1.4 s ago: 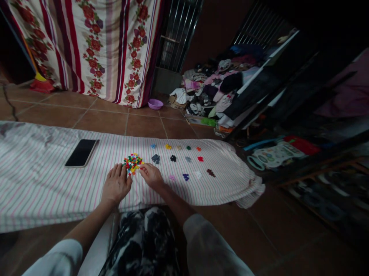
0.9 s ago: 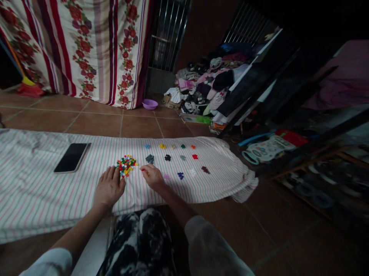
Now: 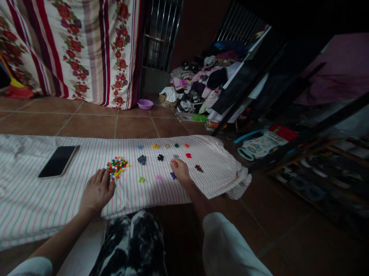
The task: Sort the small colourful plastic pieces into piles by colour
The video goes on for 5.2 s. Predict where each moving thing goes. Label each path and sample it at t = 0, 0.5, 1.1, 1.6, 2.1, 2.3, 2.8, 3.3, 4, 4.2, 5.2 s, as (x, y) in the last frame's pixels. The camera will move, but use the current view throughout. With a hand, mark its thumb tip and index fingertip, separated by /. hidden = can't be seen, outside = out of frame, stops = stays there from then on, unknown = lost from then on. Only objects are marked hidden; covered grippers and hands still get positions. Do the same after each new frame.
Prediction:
small red plastic piece: (171, 161) (188, 157) (190, 156) (190, 155) (190, 155) (190, 155) hidden hidden hidden hidden hidden
right hand: (173, 163)/(170, 163) (191, 158)/(187, 156) (192, 158)/(190, 155) (187, 157)/(188, 153) (187, 156)/(187, 153) (188, 155)/(188, 153) (187, 155)/(186, 154) (177, 160)/(174, 159) (148, 166)/(144, 166) (136, 166)/(132, 166) (130, 166)/(126, 166)

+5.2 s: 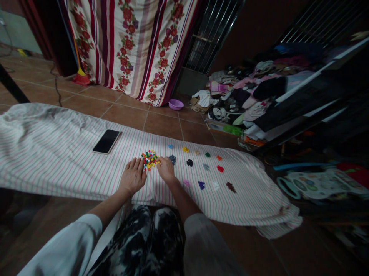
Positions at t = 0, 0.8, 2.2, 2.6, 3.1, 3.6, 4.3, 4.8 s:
small yellow plastic piece: (159, 162) (158, 161) (191, 149) (188, 149) (188, 150) hidden hidden hidden
right hand: (159, 163)/(156, 162) (159, 163)/(156, 161) (192, 151)/(188, 148) (190, 151)/(185, 148) (189, 153)/(185, 148) (188, 149)/(183, 147) (165, 157)/(160, 157) (158, 163)/(153, 160)

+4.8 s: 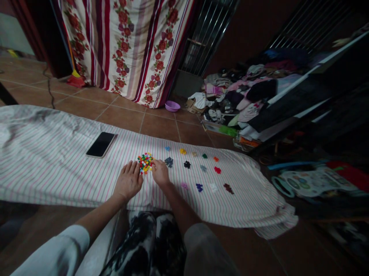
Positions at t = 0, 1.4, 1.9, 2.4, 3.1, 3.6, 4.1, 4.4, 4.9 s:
small yellow plastic piece: hidden (153, 161) (157, 159) (170, 155) (187, 151) (186, 152) (186, 151) hidden hidden
right hand: (154, 166)/(150, 162) (157, 163)/(153, 160) (160, 161)/(156, 158) (172, 156)/(167, 153) (189, 152)/(185, 149) (187, 152)/(183, 148) (188, 151)/(183, 148) (188, 151)/(183, 149) (164, 152)/(158, 149)

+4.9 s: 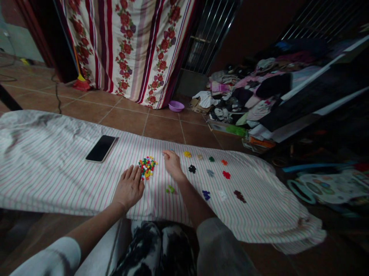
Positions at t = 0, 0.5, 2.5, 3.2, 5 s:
left hand: (142, 182)/(142, 169) (143, 182)/(140, 167) (143, 181)/(148, 170) (152, 164)/(156, 160) (148, 184)/(149, 169)
right hand: (167, 156)/(160, 153) (156, 168)/(151, 159) (159, 168)/(154, 167) (159, 168)/(154, 166) (164, 171)/(160, 167)

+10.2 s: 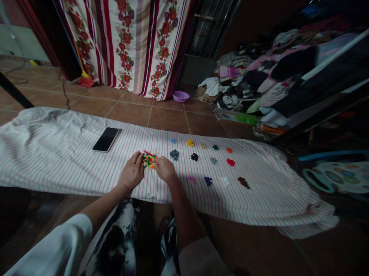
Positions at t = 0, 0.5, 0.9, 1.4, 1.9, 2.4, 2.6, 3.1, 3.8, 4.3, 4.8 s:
small lime green plastic piece: hidden hidden (151, 159) (163, 160) (171, 172) (171, 175) (171, 174) hidden hidden hidden hidden
right hand: (156, 164)/(151, 162) (152, 163)/(150, 161) (153, 161)/(151, 161) (165, 165)/(162, 163) (173, 175)/(171, 174) (170, 179)/(168, 173) (169, 177)/(167, 174) (166, 167)/(164, 167) (153, 159)/(149, 158) (152, 161)/(148, 160) (149, 161)/(144, 160)

